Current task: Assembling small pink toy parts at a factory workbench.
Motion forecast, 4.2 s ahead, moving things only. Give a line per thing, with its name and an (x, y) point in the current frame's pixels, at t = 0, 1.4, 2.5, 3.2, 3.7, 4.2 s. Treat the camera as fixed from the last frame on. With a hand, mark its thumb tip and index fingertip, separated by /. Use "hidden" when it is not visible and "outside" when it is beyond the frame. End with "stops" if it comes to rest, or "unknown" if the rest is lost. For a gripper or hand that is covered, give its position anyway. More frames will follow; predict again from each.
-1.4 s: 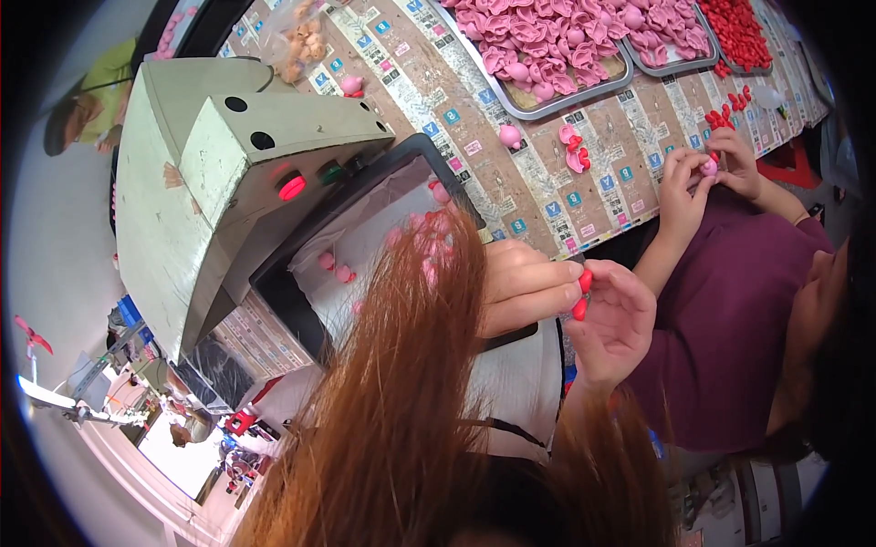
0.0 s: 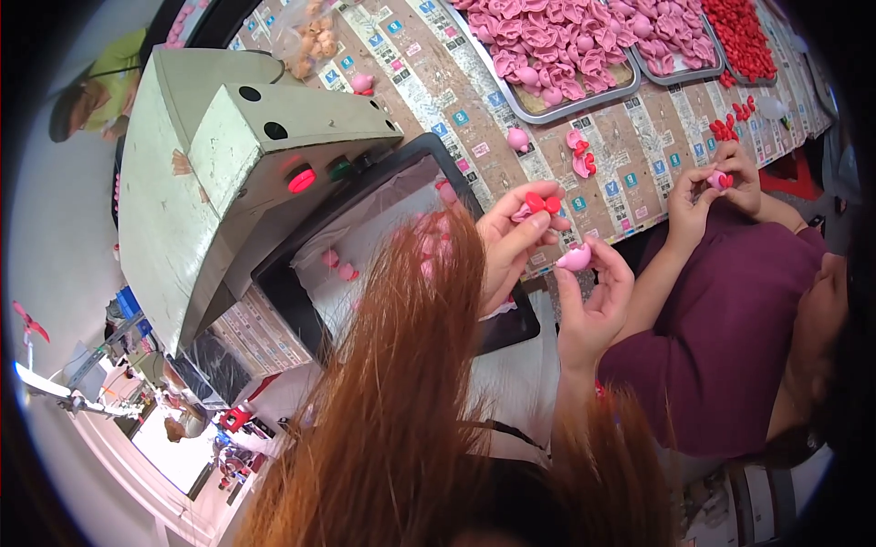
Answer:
pink toy half with red feet: (535, 206) (602, 230) (611, 228) (603, 218) (608, 219) (598, 232)
pink toy shell half: (575, 258) (598, 246) (605, 239) (600, 224) stops
left hand: (542, 213)/(551, 186) (605, 264)/(606, 208) (616, 255)/(620, 217) (605, 239)/(611, 195) (611, 245)/(612, 202) (597, 244)/(602, 191)
right hand: (560, 268)/(596, 244) (599, 260)/(620, 243) (604, 254)/(634, 240) (613, 259)/(620, 239) (634, 257)/(628, 238) (629, 253)/(622, 229)

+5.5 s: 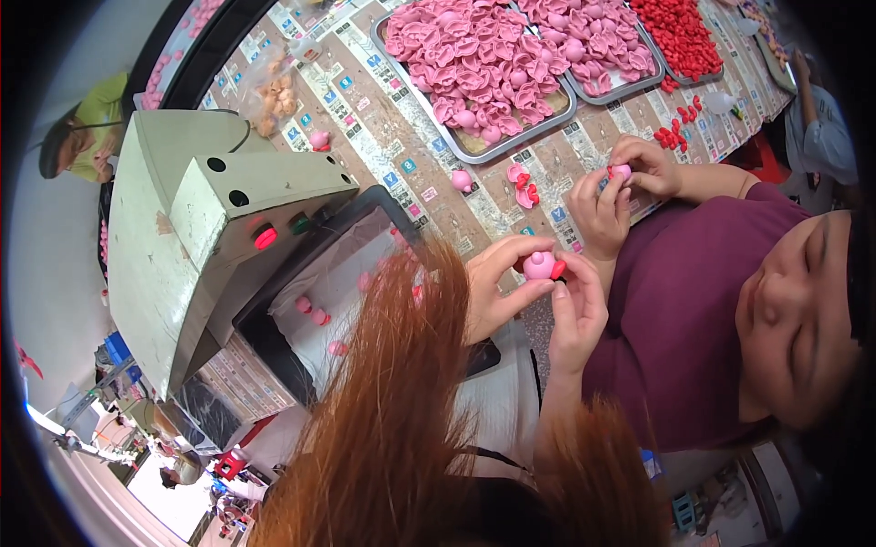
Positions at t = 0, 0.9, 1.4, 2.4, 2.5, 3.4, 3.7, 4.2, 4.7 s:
pink toy half with red feet: (547, 267) (540, 269) (530, 239) (530, 243) (531, 245) (503, 241) (500, 238) (517, 253) (516, 247)
pink toy shell half: (538, 264) (530, 269) (524, 244) (532, 252) (534, 253) (498, 248) (495, 245) (511, 255) (515, 251)
left hand: (548, 287)/(549, 248) (542, 285)/(539, 253) (523, 244)/(526, 225) (513, 236)/(548, 234) (512, 236)/(548, 234) (500, 244)/(507, 237) (499, 246)/(500, 233) (517, 266)/(517, 243) (516, 265)/(515, 227)
right hand: (560, 285)/(562, 260) (561, 274)/(558, 260) (587, 273)/(553, 255) (571, 287)/(549, 256) (570, 289)/(553, 257) (531, 266)/(536, 248) (520, 263)/(529, 244) (522, 255)/(525, 242) (524, 243)/(519, 236)

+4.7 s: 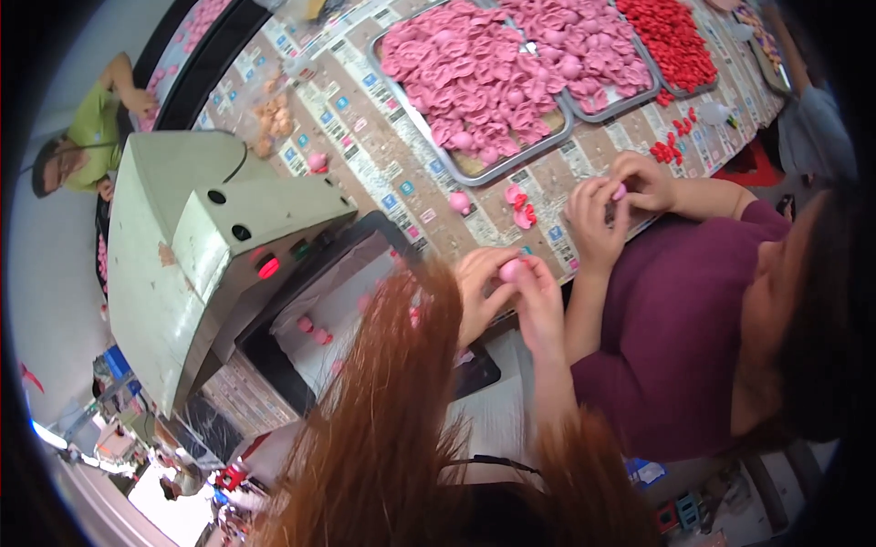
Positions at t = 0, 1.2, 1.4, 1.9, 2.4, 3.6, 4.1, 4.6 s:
pink toy half with red feet: (512, 268) (506, 303) (509, 306) (510, 284) (502, 269) hidden hidden hidden
pink toy shell half: (511, 272) (507, 308) (511, 313) (549, 285) (560, 294) (505, 289) (473, 299) (539, 178)
left hand: (512, 285)/(511, 249) (510, 310)/(511, 285) (510, 313)/(512, 287) (503, 281)/(518, 261) (504, 276)/(508, 253) (443, 284)/(436, 294) (373, 347)/(372, 360) (371, 370)/(369, 376)
right hand: (520, 265)/(514, 257) (500, 326)/(515, 290) (503, 330)/(517, 293) (553, 295)/(555, 266) (556, 291)/(556, 272) (514, 286)/(518, 273) (490, 293)/(494, 278) (540, 174)/(547, 168)

